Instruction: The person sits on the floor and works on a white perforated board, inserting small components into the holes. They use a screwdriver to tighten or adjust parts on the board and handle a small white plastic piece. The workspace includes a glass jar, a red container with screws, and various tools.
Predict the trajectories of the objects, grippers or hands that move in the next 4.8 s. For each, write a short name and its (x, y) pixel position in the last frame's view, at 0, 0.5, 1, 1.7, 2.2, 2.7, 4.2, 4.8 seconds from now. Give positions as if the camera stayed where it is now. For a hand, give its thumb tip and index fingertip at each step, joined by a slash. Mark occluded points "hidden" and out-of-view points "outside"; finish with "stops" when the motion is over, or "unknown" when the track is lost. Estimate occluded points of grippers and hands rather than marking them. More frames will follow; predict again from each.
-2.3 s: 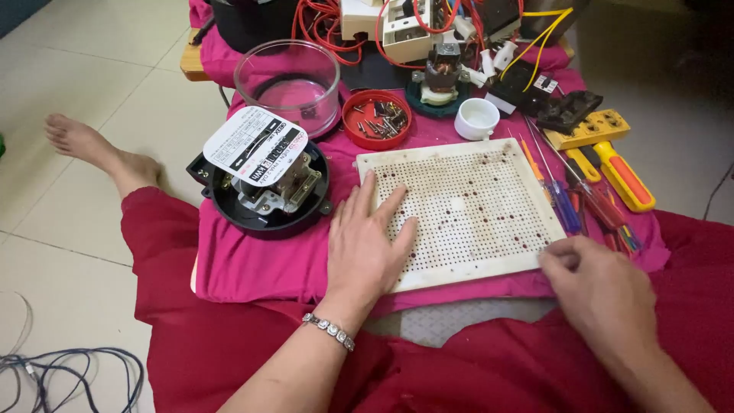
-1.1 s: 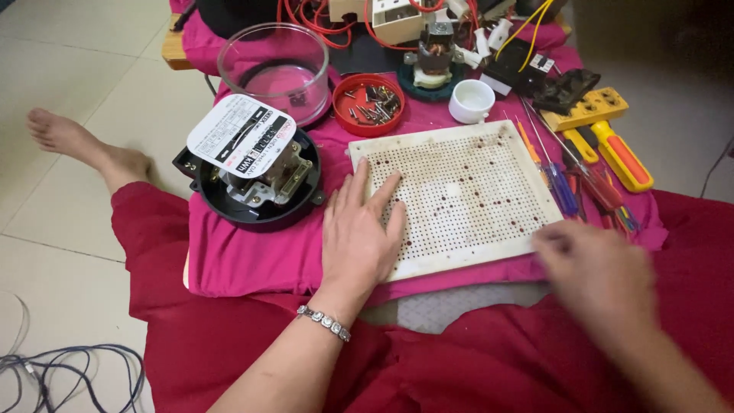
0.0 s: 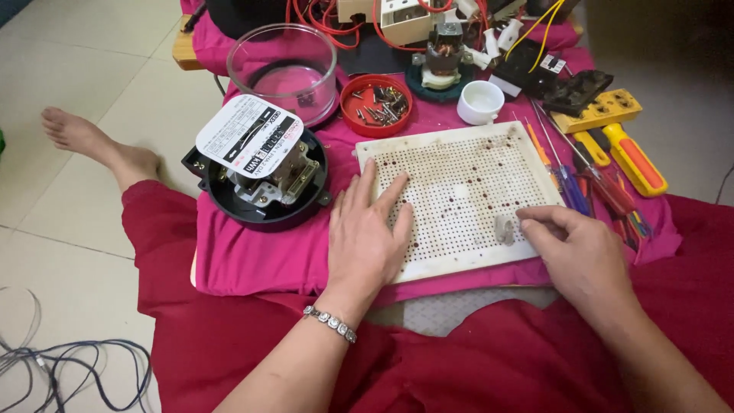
small gray cleaning wad: (505, 229) (478, 183) (466, 174) (462, 164) (448, 172) (448, 199) (422, 189) (416, 204)
left hand: (408, 210)/(402, 174) (409, 207)/(405, 176) (408, 206)/(404, 175) (410, 209)/(408, 178) (411, 209)/(409, 177) (406, 205)/(405, 174) (387, 202)/(387, 168) (385, 200)/(384, 167)
right hand: (531, 229)/(525, 218) (480, 191)/(485, 179) (470, 183)/(470, 171) (466, 171)/(461, 162) (457, 179)/(451, 171) (458, 197)/(453, 192) (430, 194)/(425, 184) (423, 207)/(418, 198)

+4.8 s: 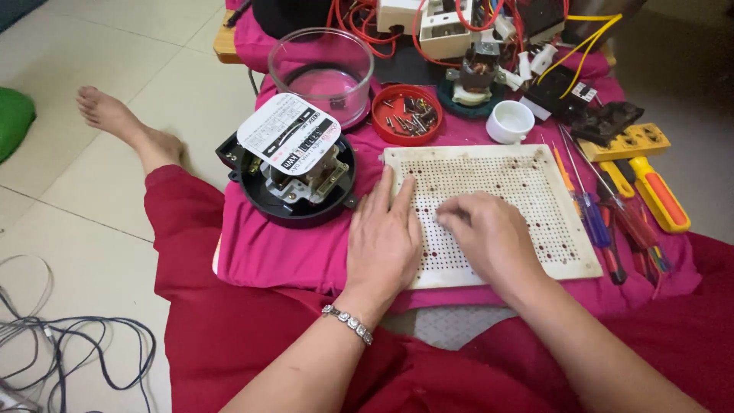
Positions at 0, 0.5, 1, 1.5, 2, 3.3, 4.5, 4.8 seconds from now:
small gray cleaning wad: (438, 217) (504, 237) (467, 258) hidden hidden hidden (498, 232) (545, 232)
right hand: (445, 220)/(440, 211) (514, 240)/(508, 230) (478, 269)/(472, 255) (465, 285)/(460, 272) (460, 280)/(453, 272) (433, 287)/(431, 286) (504, 240)/(505, 230) (556, 234)/(558, 228)

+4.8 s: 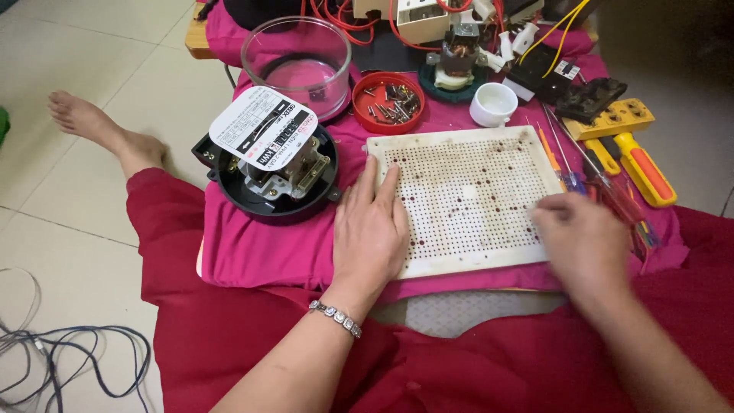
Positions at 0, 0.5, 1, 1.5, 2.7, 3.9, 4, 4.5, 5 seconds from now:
small gray cleaning wad: (532, 213) (533, 154) (541, 167) (545, 186) (379, 146) (369, 146) (369, 157) (361, 154) (363, 160)
left hand: (397, 206)/(390, 167) (396, 205)/(388, 166) (398, 207)/(390, 168) (399, 207)/(390, 168) (381, 200)/(361, 158) (377, 204)/(360, 157) (373, 203)/(355, 156) (369, 206)/(351, 158) (366, 228)/(350, 177)
right hand: (543, 214)/(545, 208) (539, 156)/(544, 152) (547, 170)/(551, 167) (551, 187)/(558, 184) (384, 153)/(384, 146) (377, 144)/(376, 140) (379, 159)/(377, 156) (371, 165)/(369, 161) (370, 165)/(369, 160)

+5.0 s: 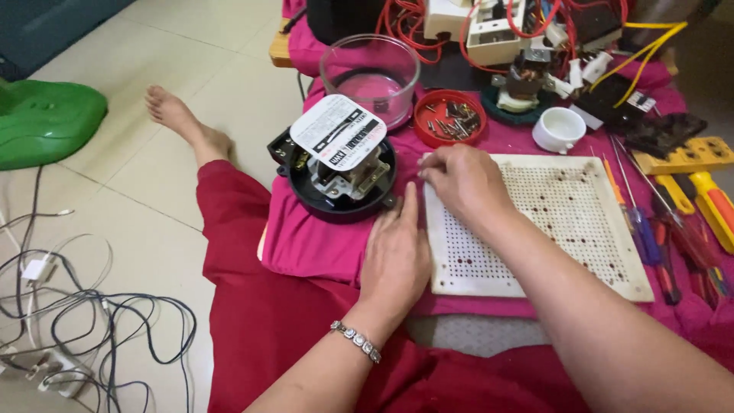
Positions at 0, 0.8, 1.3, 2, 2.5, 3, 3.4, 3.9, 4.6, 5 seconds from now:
white perforated plastic board: (525, 224) (525, 224) (525, 224) (525, 224) (525, 224) (525, 224) (529, 230) (533, 235) (554, 213) (595, 178)
small gray cleaning wad: (421, 170) (440, 275) (463, 288) (653, 235) (612, 218) (604, 226) (613, 221) (598, 220) (727, 196) (685, 235)
left hand: (417, 236)/(407, 185) (418, 238)/(430, 193) (426, 236)/(426, 196) (439, 225)/(425, 194) (458, 218)/(425, 189) (461, 215)/(430, 192) (452, 215)/(425, 191) (446, 200)/(422, 191) (440, 170)/(453, 169) (462, 156)/(472, 139)
right hand: (428, 176)/(427, 171) (450, 279)/(447, 273) (470, 297)/(466, 291) (669, 235)/(659, 231) (625, 214)/(622, 204) (615, 219)/(629, 203) (626, 217)/(655, 190) (608, 213)/(624, 190) outside/(725, 195) (733, 182)/(667, 193)

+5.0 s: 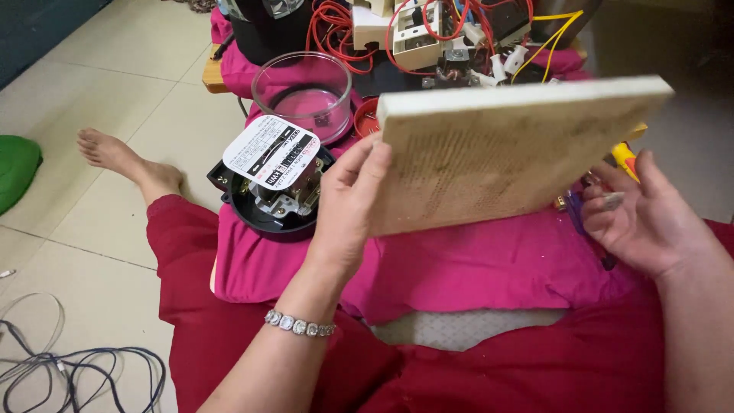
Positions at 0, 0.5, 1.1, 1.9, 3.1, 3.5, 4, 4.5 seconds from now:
white perforated plastic board: (505, 158) (540, 205) (476, 235) (465, 225) stops
small gray cleaning wad: (612, 200) hidden hidden (570, 184) (424, 159) (421, 159) (457, 156) (475, 155)
left hand: (384, 153)/(397, 136) (363, 158)/(405, 147) (388, 207)/(378, 163) (397, 213)/(392, 170) (397, 221)/(393, 191) stops
right hand: (644, 145)/(592, 163) (599, 182)/(586, 186) (577, 198)/(562, 199) (567, 190)/(561, 178) (429, 161)/(429, 153) (422, 159)/(422, 154) (461, 160)/(462, 153) (484, 163)/(481, 154)

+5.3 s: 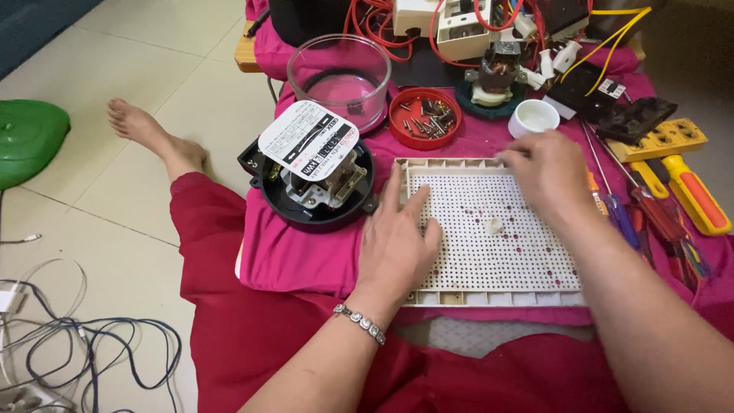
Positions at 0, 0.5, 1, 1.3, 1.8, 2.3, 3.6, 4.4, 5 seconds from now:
small gray cleaning wad: (501, 158) (522, 158) (506, 159) (569, 154) (560, 161) (545, 163) (482, 156) (395, 158) (416, 159)
right hand: (504, 157)/(505, 154) (527, 158)/(531, 158) (510, 158)/(513, 160) (579, 151)/(582, 152) (571, 169)/(570, 158) (547, 161)/(549, 163) (486, 159)/(485, 155) (398, 157)/(399, 151) (419, 159)/(421, 154)

